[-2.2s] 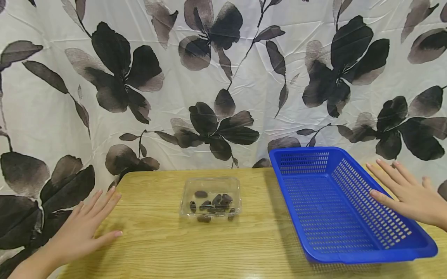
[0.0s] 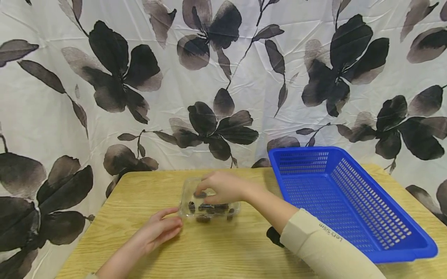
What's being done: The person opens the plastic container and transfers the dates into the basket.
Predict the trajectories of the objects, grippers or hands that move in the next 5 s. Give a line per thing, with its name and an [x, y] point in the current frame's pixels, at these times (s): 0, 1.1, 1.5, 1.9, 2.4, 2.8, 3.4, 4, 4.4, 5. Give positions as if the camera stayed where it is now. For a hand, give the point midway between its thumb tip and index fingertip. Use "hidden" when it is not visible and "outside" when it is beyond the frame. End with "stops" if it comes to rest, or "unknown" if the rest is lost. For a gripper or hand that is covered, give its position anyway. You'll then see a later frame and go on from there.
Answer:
left hand: [174, 213] [173, 211] [175, 211] [174, 211] [175, 211] [174, 212] [175, 211] [183, 222] [207, 222] [217, 216]
right hand: [194, 198] [175, 215] [175, 214] [174, 213] [173, 215] [173, 213] [173, 212] [211, 209] [221, 210] [217, 211]

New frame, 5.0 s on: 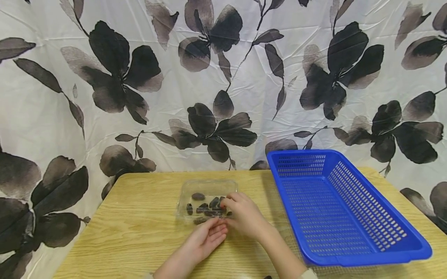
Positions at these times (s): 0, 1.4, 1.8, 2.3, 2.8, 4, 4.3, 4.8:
left hand: [216, 218] [215, 216] [215, 216] [216, 217] [215, 217] [178, 213] [174, 204] [175, 205]
right hand: [216, 212] [214, 211] [215, 209] [215, 209] [216, 208] [214, 192] [216, 181] [225, 174]

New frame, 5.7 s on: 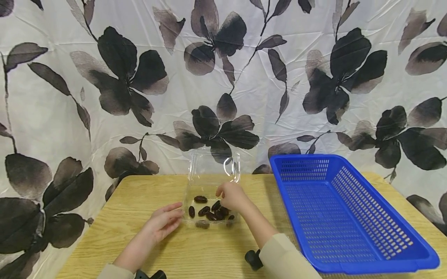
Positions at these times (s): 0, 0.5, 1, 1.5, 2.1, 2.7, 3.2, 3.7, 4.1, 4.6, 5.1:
dark brown date: hidden hidden hidden [196, 216] [195, 216] [196, 215] [193, 210] [193, 197] [195, 185] [205, 175] [223, 171]
right hand: [216, 197] [217, 203] [208, 198] [206, 196] [189, 213] [188, 214] [186, 207] [188, 194] [190, 181] [199, 171] [218, 166]

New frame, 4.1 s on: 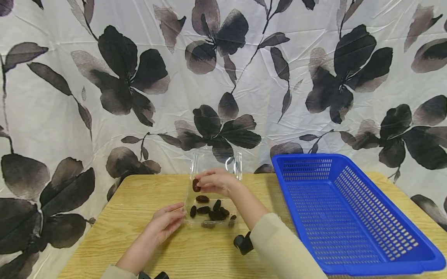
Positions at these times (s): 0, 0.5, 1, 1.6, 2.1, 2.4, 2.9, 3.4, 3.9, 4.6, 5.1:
dark brown date: [196, 185] [206, 176] [225, 171] [255, 169] [274, 168] [282, 170] [291, 180] [299, 193] [305, 207] stops
right hand: [191, 181] [201, 171] [220, 166] [248, 165] [268, 164] [275, 167] [281, 177] [290, 190] [297, 193] [278, 171] [256, 166]

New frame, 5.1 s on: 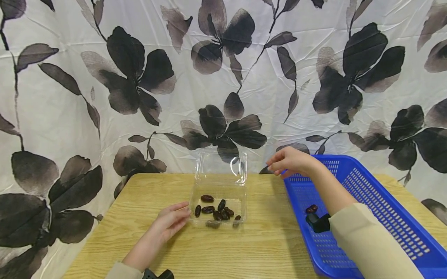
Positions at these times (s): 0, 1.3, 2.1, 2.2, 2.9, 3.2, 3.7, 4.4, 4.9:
dark brown date: [229, 212] [229, 212] hidden hidden [218, 207] [215, 202] [209, 189] [219, 172] [238, 164]
right hand: [261, 167] [220, 206] [221, 211] [219, 211] [213, 205] [208, 199] [203, 185] [213, 167] [233, 161]

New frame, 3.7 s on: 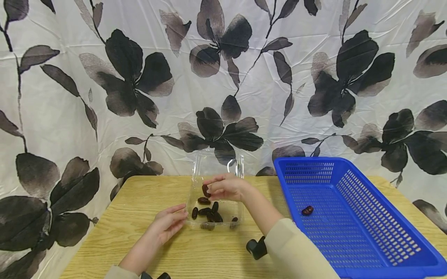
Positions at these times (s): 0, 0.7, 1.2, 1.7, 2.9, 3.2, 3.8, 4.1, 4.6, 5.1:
dark brown date: [206, 191] [216, 173] [236, 166] [260, 162] [305, 179] [312, 187] [319, 202] [314, 209] stops
right hand: [200, 187] [211, 168] [231, 162] [253, 159] [297, 176] [301, 185] [312, 200] [312, 198] [291, 177] [263, 162]

